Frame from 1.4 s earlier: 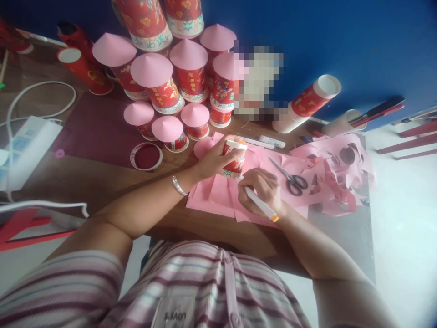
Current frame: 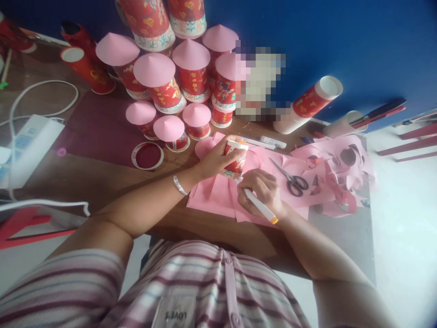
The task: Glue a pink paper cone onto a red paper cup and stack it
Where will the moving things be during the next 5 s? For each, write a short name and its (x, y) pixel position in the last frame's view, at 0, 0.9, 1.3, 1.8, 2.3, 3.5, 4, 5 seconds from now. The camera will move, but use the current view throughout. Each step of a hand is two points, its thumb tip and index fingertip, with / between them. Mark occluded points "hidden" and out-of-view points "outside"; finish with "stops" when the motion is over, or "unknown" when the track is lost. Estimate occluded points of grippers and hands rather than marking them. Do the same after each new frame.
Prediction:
red patterned paper cup: (235, 159) (236, 159) (233, 157) (238, 150) hidden (236, 148) (237, 150) (238, 151)
white craft knife with orange end: (259, 205) (261, 206) (262, 210) (272, 199) (268, 196) stops
left hand: (244, 150)/(242, 145) (245, 151)/(242, 144) (240, 144)/(239, 138) (236, 144)/(243, 138) unknown
right hand: (243, 185)/(242, 192) (242, 186)/(240, 192) (240, 190)/(240, 197) (248, 187)/(249, 191) (248, 180)/(252, 183) (247, 180)/(247, 180) stops

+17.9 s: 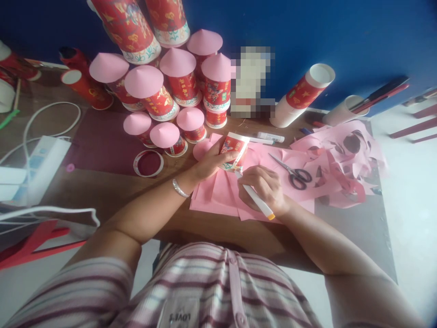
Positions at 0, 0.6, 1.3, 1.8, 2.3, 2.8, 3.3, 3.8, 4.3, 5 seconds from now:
white craft knife with orange end: (258, 200) (257, 200) (260, 204) (263, 198) (262, 196) (260, 194) (260, 192) (265, 194) (262, 202) (260, 206)
left hand: (239, 152)/(238, 145) (240, 153)/(239, 146) (238, 150)/(237, 143) (233, 147)/(236, 144) (234, 148)/(236, 143) (236, 149)/(237, 147) (237, 149)/(237, 145) (236, 149)/(238, 144) (233, 143)/(238, 142) (231, 142)/(235, 139)
right hand: (243, 180)/(240, 186) (244, 179)/(240, 185) (244, 182)/(240, 188) (246, 178)/(243, 181) (245, 177)/(242, 177) (244, 177)/(240, 178) (245, 174)/(241, 176) (248, 175)/(245, 178) (244, 182)/(241, 186) (242, 185)/(239, 190)

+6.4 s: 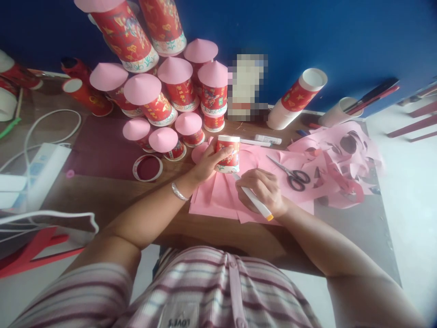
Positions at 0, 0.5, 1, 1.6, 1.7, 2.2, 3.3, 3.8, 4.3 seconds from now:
left hand: (233, 146)/(230, 144) (233, 148)/(232, 145) (236, 149)/(233, 147) (237, 151)/(234, 147) stops

